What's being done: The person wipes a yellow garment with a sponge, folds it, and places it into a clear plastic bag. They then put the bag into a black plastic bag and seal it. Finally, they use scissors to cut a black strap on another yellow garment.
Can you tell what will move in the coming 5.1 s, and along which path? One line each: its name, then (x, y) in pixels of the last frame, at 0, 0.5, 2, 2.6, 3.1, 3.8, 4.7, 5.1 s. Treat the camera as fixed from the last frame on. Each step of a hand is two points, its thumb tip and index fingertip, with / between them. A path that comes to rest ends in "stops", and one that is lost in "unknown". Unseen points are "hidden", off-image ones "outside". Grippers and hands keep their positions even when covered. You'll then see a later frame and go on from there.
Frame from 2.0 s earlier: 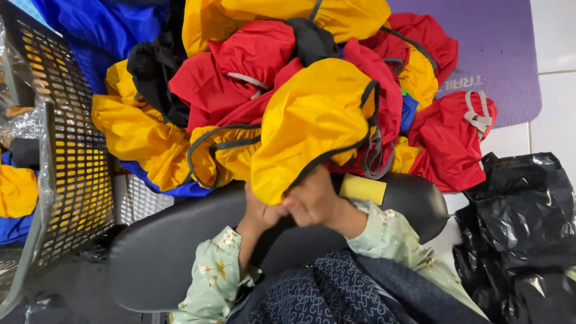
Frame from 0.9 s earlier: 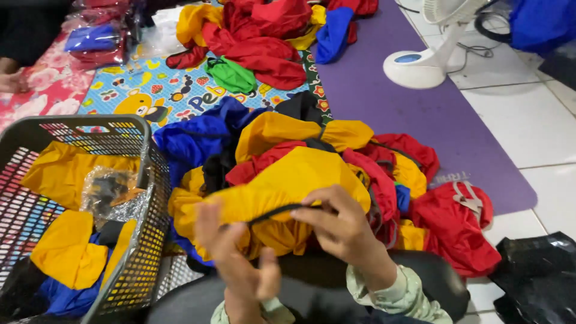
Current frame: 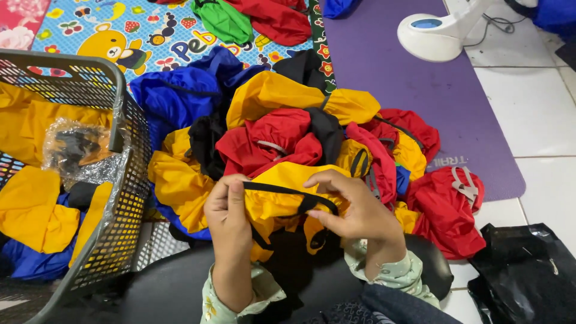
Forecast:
yellow garment with black trim: (288, 198) (310, 192) (310, 190) (316, 207) (312, 225) (279, 225) (292, 219) (283, 205)
yellow sponge: hidden hidden hidden (367, 237) (452, 311) hidden hidden hidden
black-handled scissors: hidden hidden hidden hidden hidden hidden (385, 237) (350, 216)
left hand: (233, 180)/(250, 186) (280, 189)/(266, 179) (313, 215)/(295, 206) (267, 237)/(262, 206) (258, 238)/(259, 208) (252, 207)/(250, 198) (292, 208)/(283, 192) (304, 205)/(286, 191)
right hand: (314, 213)/(305, 184) (332, 189)/(329, 185) (325, 198)/(321, 196) (358, 254)/(369, 230) (442, 316)/(461, 306) (433, 297)/(435, 300) (387, 276)/(397, 229) (364, 240)/(360, 204)

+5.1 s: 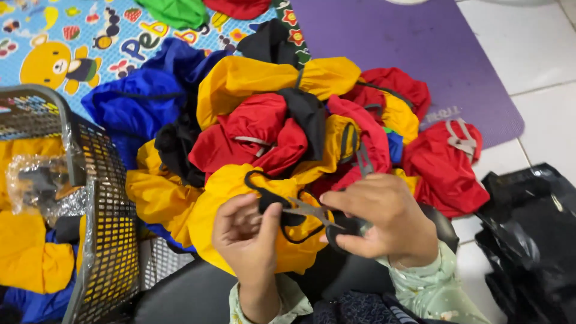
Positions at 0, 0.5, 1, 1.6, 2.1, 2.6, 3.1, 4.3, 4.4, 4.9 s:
left hand: (274, 209)/(252, 199) (278, 210)/(257, 202) (284, 210)/(262, 197) (285, 211)/(266, 207) (288, 212)/(268, 202) (287, 213)/(270, 206) (285, 213)/(270, 204) (290, 221)/(277, 214) (290, 221)/(277, 214) (288, 226)/(280, 219)

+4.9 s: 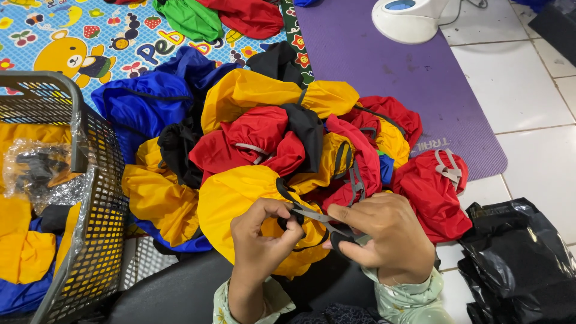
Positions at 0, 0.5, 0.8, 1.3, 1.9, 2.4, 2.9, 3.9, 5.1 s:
yellow garment with black trim: (257, 216) (257, 216) (258, 214) (256, 207) (256, 208) (266, 206) (294, 203) (281, 191) (323, 179)
black-handled scissors: (324, 220) (324, 221) (331, 210) (343, 183) (354, 168) (317, 190) (370, 159) (341, 186) (472, 153)
left hand: (293, 225)/(286, 217) (292, 225)/(285, 218) (287, 223)/(276, 213) (282, 210)/(271, 195) (272, 225)/(274, 189) (274, 230)/(253, 195) (261, 205)/(251, 191) (295, 213)/(300, 202) (240, 212)/(247, 219)
right hand: (342, 243)/(332, 212) (343, 243)/(333, 212) (338, 229)/(332, 202) (325, 206)/(340, 170) (325, 194)/(334, 165) (305, 192)/(301, 167) (370, 188)/(357, 165) (320, 203)/(334, 183) (425, 152)/(460, 141)

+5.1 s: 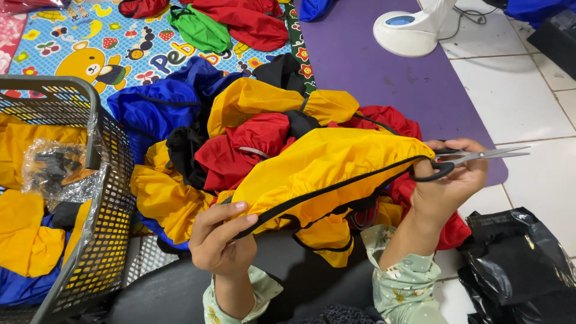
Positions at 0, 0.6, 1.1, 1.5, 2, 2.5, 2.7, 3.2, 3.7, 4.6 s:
yellow garment with black trim: (324, 180) (289, 189) (292, 181) (291, 195) (276, 202) (280, 202) (281, 202) (280, 200) (286, 204) (287, 206)
black-handled scissors: (468, 157) (332, 186) (334, 184) (343, 199) (345, 196) (334, 198) (333, 199) (330, 202) (339, 197) (328, 217)
left hand: (246, 209)/(252, 215) (294, 200)/(295, 189) (251, 195)/(246, 190) (268, 191)/(257, 167) (282, 204)/(283, 194) (279, 205)/(284, 189) (278, 211)/(299, 201) (301, 215)/(297, 209) (290, 216)/(300, 206) (292, 216)/(300, 206)
right hand: (423, 156)/(456, 145) (317, 195)/(320, 175) (331, 191)/(330, 167) (330, 211)/(333, 194) (321, 214)/(322, 184) (318, 204)/(320, 185) (316, 207)/(320, 185) (311, 210)/(316, 188) (344, 215)/(330, 183) (327, 235)/(330, 212)

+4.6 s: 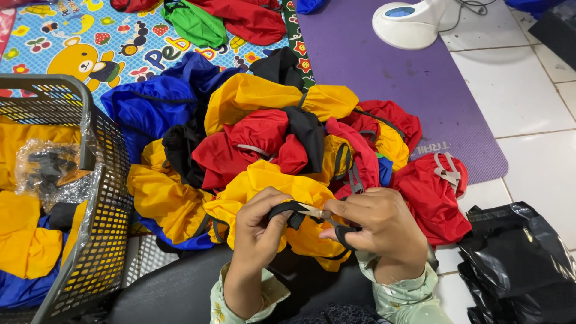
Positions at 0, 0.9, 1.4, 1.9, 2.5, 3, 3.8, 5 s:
yellow garment with black trim: (284, 205) (283, 208) (281, 209) (279, 209) (279, 209) (278, 208) (282, 202) (295, 210)
black-handled scissors: (326, 216) (324, 214) (323, 214) (326, 217) (329, 212) (336, 212) (325, 187) (333, 174)
left hand: (289, 215)/(297, 205) (289, 210)/(294, 199) (292, 214)/(298, 204) (292, 218)/(300, 206) (294, 220)/(303, 205) (289, 219)/(296, 212) (315, 208)/(307, 201) (293, 215)/(291, 191)
right hand: (325, 234)/(327, 210) (339, 230)/(328, 203) (318, 239)/(325, 207) (321, 245)/(333, 220) (326, 225)/(333, 208) (324, 240)/(336, 206) (316, 199)/(320, 178) (327, 184)/(331, 161)

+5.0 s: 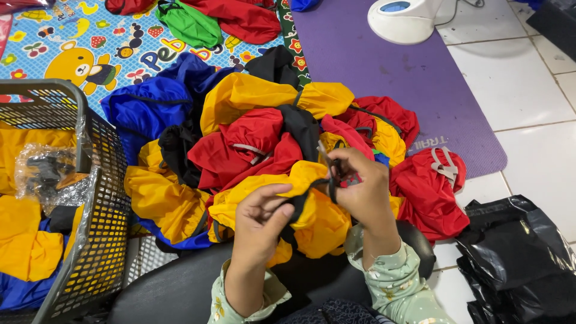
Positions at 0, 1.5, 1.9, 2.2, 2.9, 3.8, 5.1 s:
yellow garment with black trim: (292, 207) (277, 181) (277, 184) (276, 181) (276, 181) (274, 181) (282, 180)
black-handled scissors: (330, 171) (315, 204) (316, 203) (315, 203) (319, 206) (308, 208) (313, 205)
left hand: (291, 213)/(289, 188) (284, 209)/(264, 189) (285, 209)/(268, 188) (286, 207)/(268, 188) (272, 202)/(254, 193) (276, 205)/(255, 198) (284, 206)/(265, 197)
right hand: (325, 181)/(328, 158) (304, 219)/(321, 195) (306, 214)/(323, 194) (306, 215)/(321, 196) (300, 231)/(322, 199) (296, 231)/(315, 204) (303, 219)/(321, 199)

